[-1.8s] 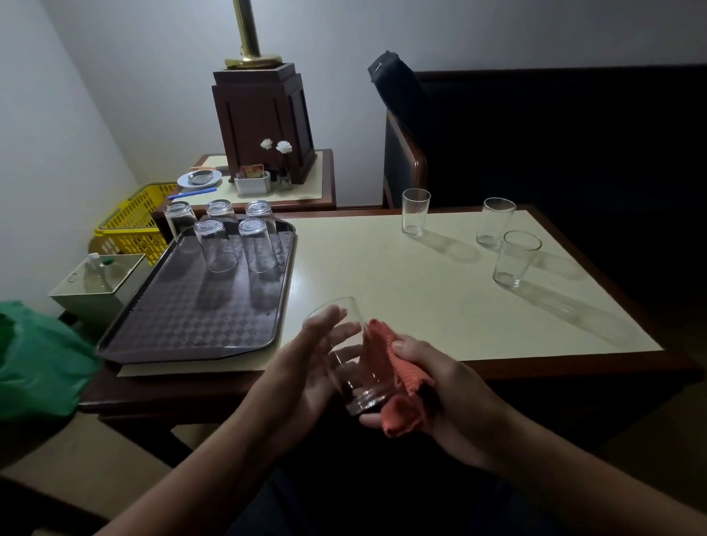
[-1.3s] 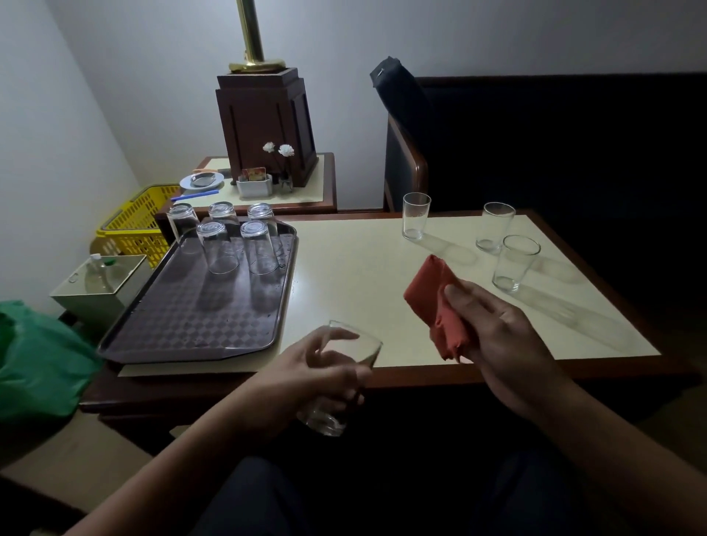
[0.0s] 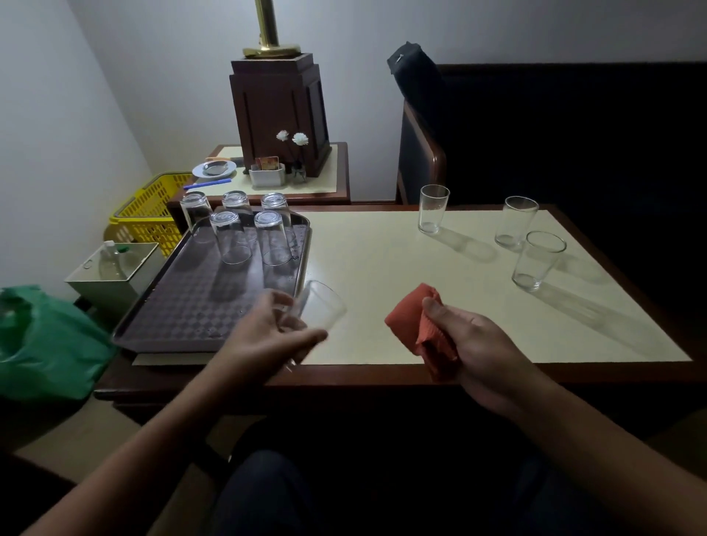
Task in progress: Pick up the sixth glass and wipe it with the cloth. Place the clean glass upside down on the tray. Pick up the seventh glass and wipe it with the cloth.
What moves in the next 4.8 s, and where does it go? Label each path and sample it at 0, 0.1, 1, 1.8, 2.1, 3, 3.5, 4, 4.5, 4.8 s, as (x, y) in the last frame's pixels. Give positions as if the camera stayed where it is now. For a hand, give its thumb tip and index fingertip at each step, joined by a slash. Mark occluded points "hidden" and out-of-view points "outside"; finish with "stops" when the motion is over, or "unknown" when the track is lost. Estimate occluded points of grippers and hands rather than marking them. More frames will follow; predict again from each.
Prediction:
red cloth: (423, 327) (416, 316) (330, 281) (378, 273) (472, 264) (620, 257) (465, 273) (371, 314) (379, 309) (391, 313)
clear drinking glass: (307, 320) (278, 314) (185, 250) (189, 240) stops
clear drinking glass: (538, 261) (538, 261) (538, 261) (538, 261) (538, 261) (534, 272) (415, 274) (361, 311) (376, 298) (378, 313)
left hand: (329, 335)/(299, 304) (291, 303)/(289, 309) (190, 248)/(171, 220) (250, 247)/(247, 231) (388, 256)/(390, 241) (546, 300)/(542, 257) (434, 298)/(416, 267) (355, 307)/(351, 294) (361, 288)/(373, 289) (377, 344)/(366, 281)
right hand: (423, 300)/(409, 321) (418, 289)/(403, 308) (326, 268)/(324, 280) (384, 261)/(374, 265) (478, 253)/(471, 243) (613, 273)/(614, 255) (486, 283)/(491, 253) (412, 360)/(369, 292) (409, 333)/(375, 292) (411, 341)/(381, 304)

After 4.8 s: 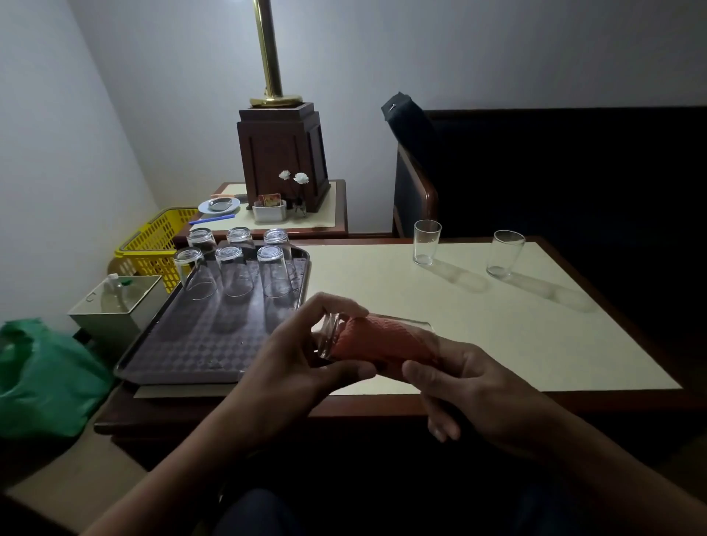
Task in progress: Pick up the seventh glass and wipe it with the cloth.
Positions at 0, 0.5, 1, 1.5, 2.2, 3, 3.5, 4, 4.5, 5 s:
red cloth: (384, 343) (381, 348) (391, 345) (386, 346) (395, 352) (426, 321) (397, 356) (400, 370) (399, 388) (414, 361)
clear drinking glass: (373, 343) (377, 348) (377, 345) (376, 346) (370, 351) (357, 352) (382, 397) (384, 376) (388, 369) (387, 368)
left hand: (372, 372)/(361, 313) (370, 378)/(364, 326) (372, 371)/(362, 320) (371, 379)/(365, 319) (362, 361)/(359, 333) (346, 348)/(346, 336) (373, 362)/(375, 378) (370, 384)/(370, 345) (378, 387)/(370, 340) (374, 348)/(380, 351)
right hand: (404, 369)/(376, 334) (403, 372)/(381, 329) (408, 356)/(383, 329) (401, 361)/(383, 331) (402, 361)/(392, 337) (449, 320)/(439, 315) (415, 370)/(412, 340) (405, 363)/(409, 351) (412, 359)/(416, 350) (413, 361)/(409, 338)

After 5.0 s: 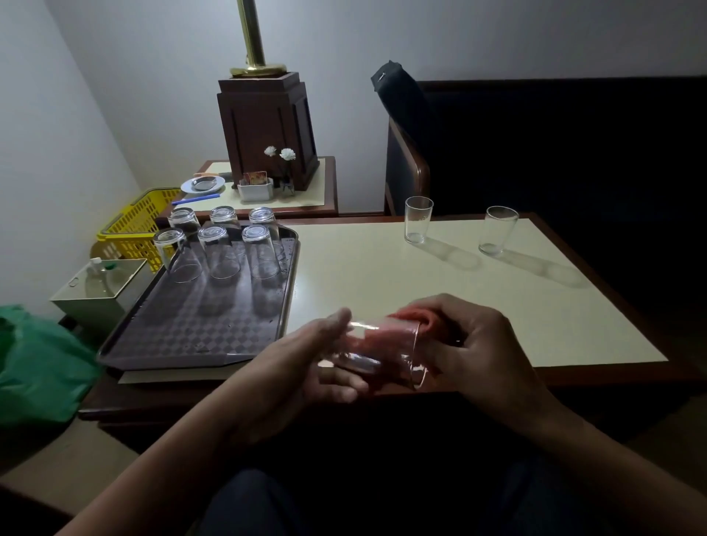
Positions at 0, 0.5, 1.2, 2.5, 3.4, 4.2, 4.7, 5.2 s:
red cloth: (403, 340) (422, 341) (398, 365) (402, 381) (407, 382) (397, 379) (379, 387) (432, 316)
clear drinking glass: (376, 348) (342, 335) (359, 338) (363, 346) (361, 341) (357, 343) (352, 338) (343, 346)
left hand: (362, 329)/(368, 331) (333, 328)/(317, 302) (345, 330)/(344, 314) (359, 361)/(356, 327) (362, 355)/(361, 315) (355, 339)/(355, 326) (318, 296)/(337, 325) (346, 350)/(353, 346)
right hand: (402, 341)/(398, 318) (428, 332)/(413, 317) (375, 388)/(377, 312) (383, 383)/(381, 322) (392, 362)/(382, 324) (376, 384)/(383, 316) (367, 374)/(369, 324) (470, 277)/(432, 285)

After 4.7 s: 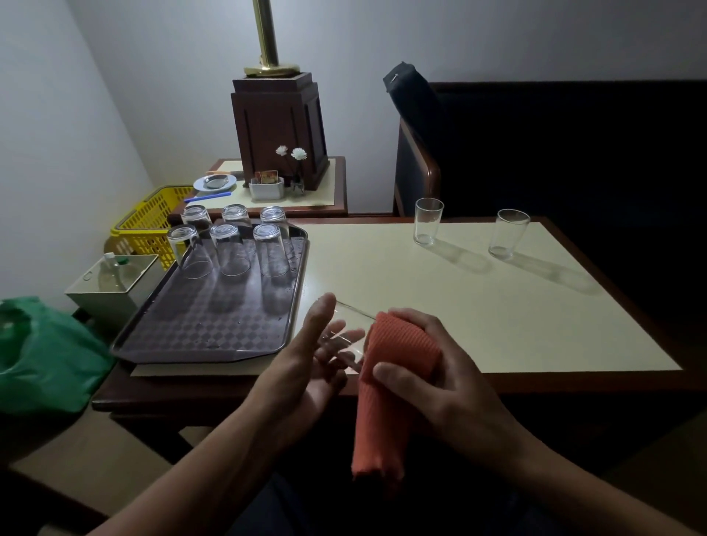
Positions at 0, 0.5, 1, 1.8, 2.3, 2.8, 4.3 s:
red cloth: (389, 387) (443, 318) (403, 361) (418, 348) (414, 353) (414, 356) (446, 316)
clear drinking glass: (362, 337) (353, 345) (364, 360) (374, 343) (369, 346) (372, 351) (363, 331)
left hand: (330, 295)/(346, 325) (357, 349)/(362, 346) (366, 349)/(362, 346) (364, 346)/(371, 307) (360, 340)/(362, 300) (370, 354)/(370, 318) (341, 315)/(346, 313)
right hand: (378, 374)/(380, 324) (481, 280)/(443, 287) (400, 382)/(382, 348) (396, 391)/(396, 322) (398, 397)/(388, 325) (393, 401)/(387, 329) (431, 313)/(423, 313)

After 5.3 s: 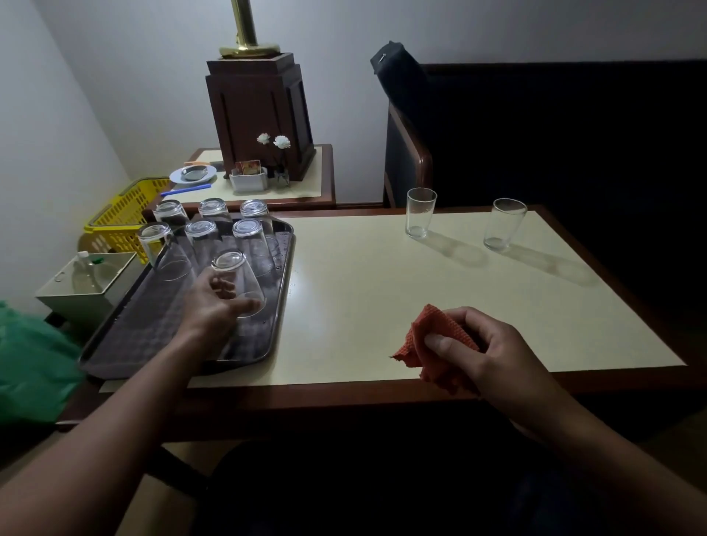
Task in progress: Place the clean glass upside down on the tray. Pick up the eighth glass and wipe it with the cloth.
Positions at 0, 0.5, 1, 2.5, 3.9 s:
red cloth: (436, 348) (457, 333) (484, 281) (413, 281) (376, 338)
clear drinking glass: (420, 212) (420, 212) (420, 212) (384, 276) (378, 340)
left hand: (263, 306)/(237, 281) (253, 281)/(214, 257) (391, 230)/(373, 212) (385, 275)/(375, 270) (359, 365)/(360, 310)
right hand: (431, 334)/(428, 325) (459, 317)/(453, 312) (482, 267)/(481, 265) (451, 292)/(438, 277) (411, 392)/(379, 319)

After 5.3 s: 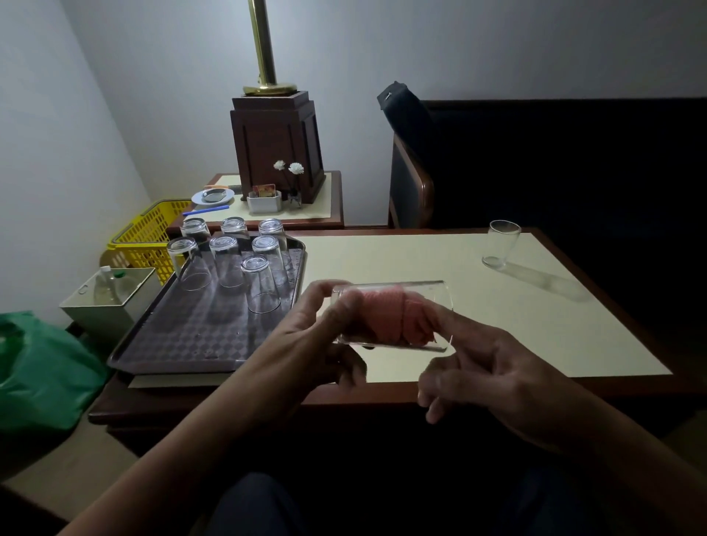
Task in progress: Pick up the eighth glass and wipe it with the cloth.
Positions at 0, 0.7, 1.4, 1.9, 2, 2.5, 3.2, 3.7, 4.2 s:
red cloth: (390, 316) (385, 330) (405, 333) (417, 346) (412, 347) (422, 344) (442, 324) (418, 356) (438, 373)
clear drinking glass: (392, 315) (385, 328) (384, 335) (390, 338) (384, 338) (381, 339) (376, 359) (370, 376) (387, 361)
left hand: (364, 302)/(367, 293) (368, 363)/(368, 304) (373, 338)/(376, 322) (382, 371)/(372, 310) (384, 353)/(374, 317) (382, 371)/(376, 314) (377, 361)/(371, 333) (360, 348)/(365, 352) (384, 367)/(377, 331)
right hand: (423, 382)/(395, 298) (419, 364)/(389, 321) (415, 372)/(412, 338) (426, 378)/(409, 336) (424, 378)/(407, 336) (423, 375)/(413, 339) (441, 358)/(437, 294) (429, 399)/(414, 357) (440, 342)/(405, 326)

